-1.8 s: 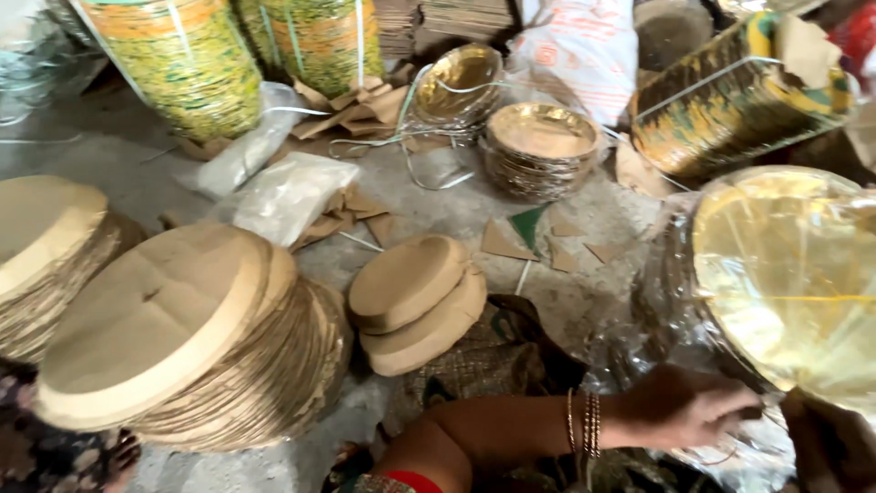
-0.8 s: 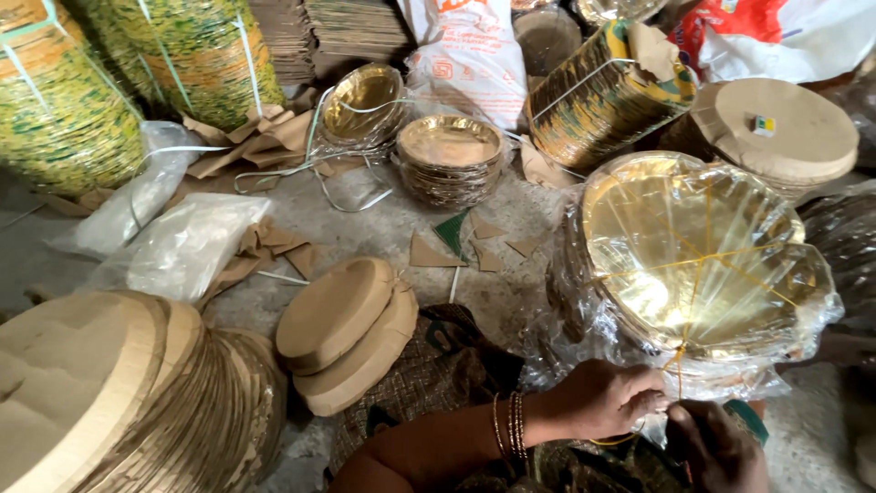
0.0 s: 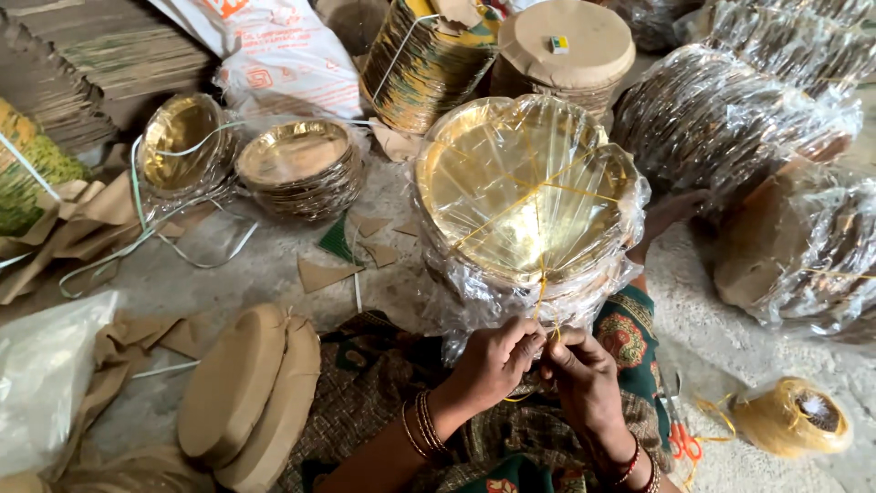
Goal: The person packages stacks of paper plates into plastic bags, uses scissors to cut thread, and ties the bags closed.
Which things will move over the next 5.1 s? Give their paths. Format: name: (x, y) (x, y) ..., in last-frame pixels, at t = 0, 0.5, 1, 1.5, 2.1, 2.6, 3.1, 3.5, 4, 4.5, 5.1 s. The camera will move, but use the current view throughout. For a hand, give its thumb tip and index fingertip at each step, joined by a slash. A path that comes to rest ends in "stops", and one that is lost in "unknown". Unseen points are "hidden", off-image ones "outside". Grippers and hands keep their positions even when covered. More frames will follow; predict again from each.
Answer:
orange-handled scissors: (679, 430) (679, 430) (679, 430) (679, 430) (670, 415) (679, 424) (585, 375) (540, 356) (580, 345) (582, 277) (581, 277)
length of yellow thread: (545, 326) (537, 311) (529, 329) (493, 346) (449, 362) (419, 344) (458, 382) (457, 383) (461, 402) (460, 409) (460, 410)
left hand: (541, 338)/(539, 335) (516, 336)/(519, 324) (493, 354)/(507, 341) (483, 366)/(490, 355) (441, 373)/(446, 369) (405, 357)/(412, 351) (441, 401)/(448, 397) (441, 403)/(445, 400) (433, 395)/(438, 392) (432, 402)/(434, 399) (432, 403)/(432, 399)
right hand: (559, 347)/(556, 345) (599, 289)/(597, 294) (612, 222)/(621, 234) (640, 310)/(636, 312) (665, 423)/(680, 433) (680, 433)/(694, 451) (595, 405)/(582, 406) (554, 383)/(542, 385) (582, 382)/(582, 381) (582, 319)/(626, 330) (585, 315)/(626, 332)

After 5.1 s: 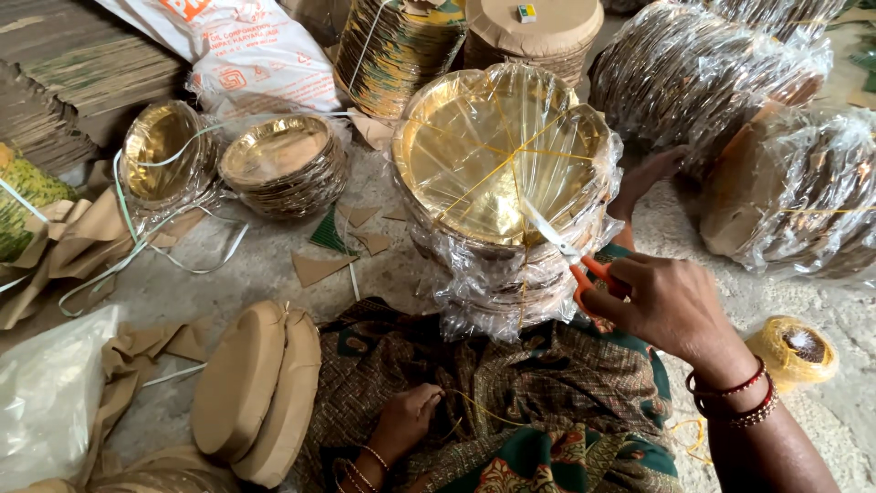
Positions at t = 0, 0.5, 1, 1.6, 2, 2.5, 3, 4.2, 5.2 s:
plastic-wrapped stack of large gold paper plates: (504, 196) (504, 196) (504, 196) (504, 196) (504, 196) (504, 196) (504, 196) (535, 189) (567, 191)
orange-handled scissors: (574, 256) (580, 257) (635, 271) (689, 425) hidden hidden hidden hidden hidden
length of yellow thread: (469, 401) (471, 400) (469, 397) (480, 426) hidden hidden hidden hidden hidden
left hand: (440, 398)/(440, 394) (439, 395)/(438, 393) (437, 388)/(442, 386) (509, 395)/(525, 406) outside/(611, 488) unknown
right hand: (582, 294)/(626, 306) (593, 292)/(629, 300) (641, 304)/(645, 320) (690, 445)/(701, 447) (685, 355)/(700, 360) (617, 301)/(623, 304) (683, 256)/(680, 257) (565, 99)/(549, 74) (616, 75)/(609, 61)

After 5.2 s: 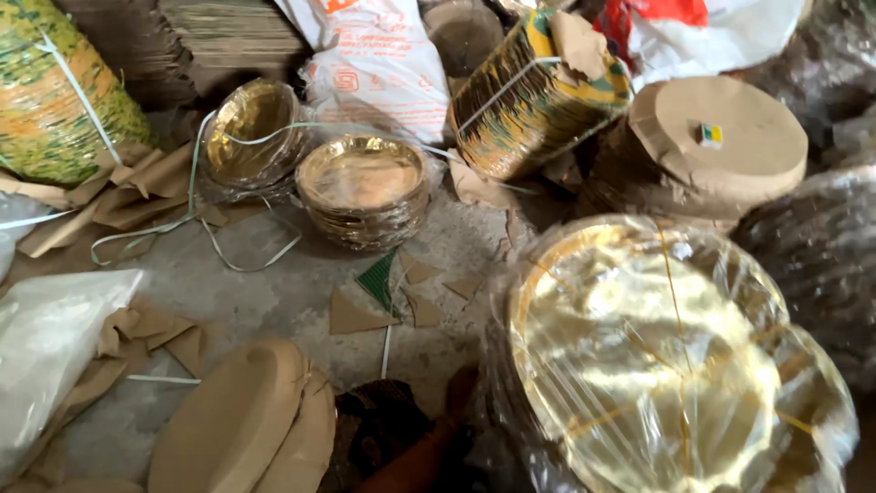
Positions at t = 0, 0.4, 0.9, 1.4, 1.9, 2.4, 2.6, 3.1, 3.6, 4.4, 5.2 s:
plastic-wrapped stack of large gold paper plates: (664, 370) (680, 368) (561, 351) (528, 281) (542, 271) stops
length of yellow thread: hidden hidden hidden hidden hidden hidden hidden (550, 445) (528, 457) (562, 407) (543, 433)
left hand: (468, 351)/(479, 350) (459, 359)/(471, 357) (441, 393)/(451, 391) (431, 325)/(446, 334) (457, 392)/(462, 356) unknown
right hand: (811, 301)/(796, 266) (802, 269)/(806, 250) (812, 322)/(825, 320) (622, 369)/(601, 389) outside/(684, 482) outside outside (569, 437)/(557, 415) (539, 443)/(535, 435) (576, 427)/(576, 435) (561, 415)/(559, 426)

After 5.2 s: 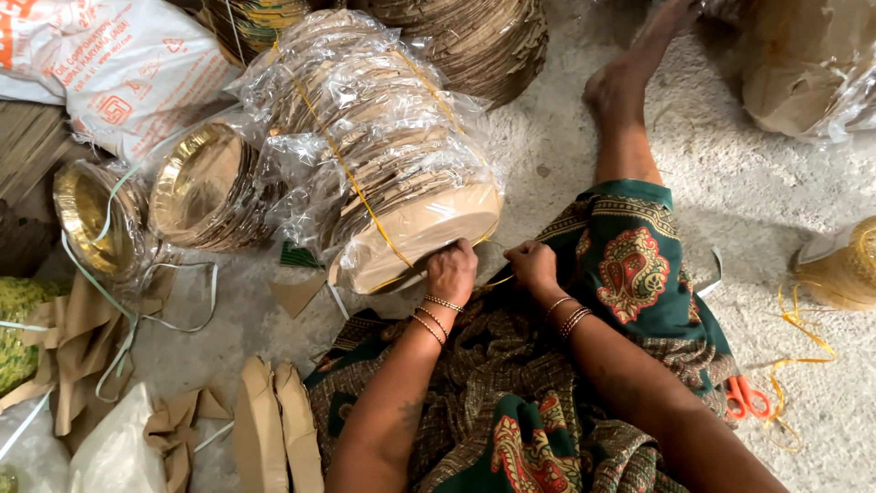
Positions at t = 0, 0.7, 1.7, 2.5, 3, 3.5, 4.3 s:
length of yellow thread: (495, 278) (482, 247) (436, 276) (514, 263) (502, 283) (474, 275) (447, 283)
left hand: (461, 252)/(460, 246) (471, 254)/(463, 252) (425, 282)/(421, 289) (483, 261)/(493, 241) (491, 245)/(499, 246) (452, 280)/(460, 273) (440, 288)/(445, 284)
right hand: (506, 250)/(512, 259) (489, 245)/(492, 247) (504, 318)/(502, 316) (513, 293)/(523, 294) (517, 312)/(517, 308) (480, 338)/(474, 327) (463, 290)/(457, 274)

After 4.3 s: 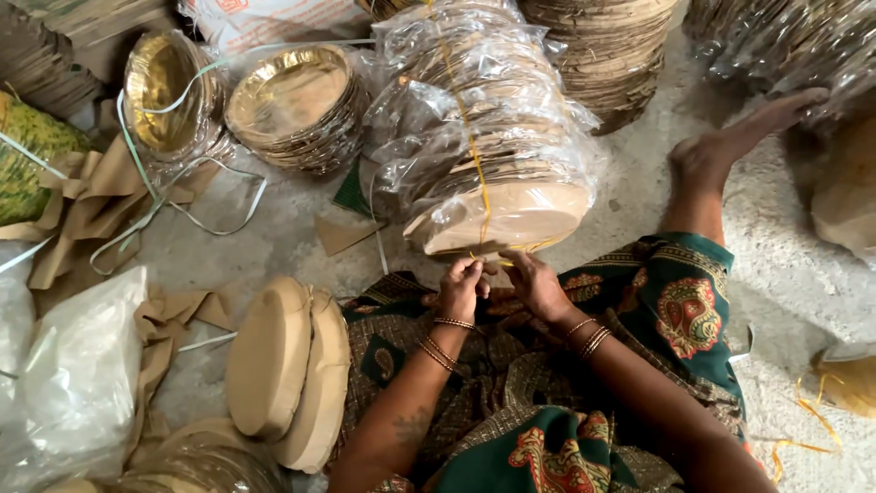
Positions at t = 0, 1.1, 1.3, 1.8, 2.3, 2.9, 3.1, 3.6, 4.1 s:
left hand: (479, 264)/(484, 261) (479, 255)/(479, 248) (475, 244)/(475, 252) (475, 241)/(473, 249) (471, 243)/(471, 242) (469, 242)/(476, 242) (462, 241)/(470, 243) (450, 245)/(427, 217) (461, 242)/(436, 217)
right hand: (508, 269)/(507, 253) (497, 251)/(500, 249) (488, 251)/(488, 245) (488, 256)/(487, 249) (487, 252)/(486, 244) (510, 261)/(506, 251) (515, 266)/(508, 251) (523, 255)/(518, 251) (510, 270)/(505, 271)

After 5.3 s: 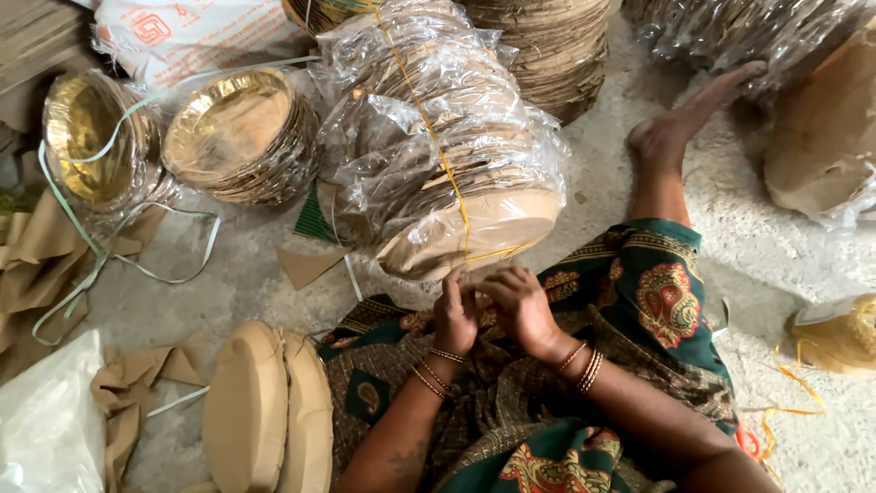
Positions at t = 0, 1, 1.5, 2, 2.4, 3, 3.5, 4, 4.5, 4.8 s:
plastic-wrapped stack of large gold paper plates: (441, 141) (441, 141) (441, 141) (441, 141) (441, 141) (448, 142) (444, 152) (453, 351) (414, 472) (413, 309)
length of yellow thread: (474, 271) (501, 286) (501, 277) (500, 275) (516, 257) (517, 264) (518, 271) (534, 389) (511, 411) (458, 256)
left hand: (471, 292)/(463, 264) (485, 295)/(491, 285) (487, 294)/(492, 285) (485, 290)/(490, 287) (510, 273)/(508, 271) (535, 268)/(534, 266) (510, 281)/(509, 283) (514, 389)/(528, 389) (483, 387)/(503, 390) (381, 221)/(405, 224)
right hand: (492, 303)/(477, 283) (508, 282)/(505, 270) (493, 298)/(495, 284) (476, 297)/(472, 284) (472, 313)/(460, 303) (468, 326)/(456, 318) (504, 346)/(501, 338) (543, 446)/(526, 440) (565, 418)/(527, 426) (502, 223)/(490, 234)

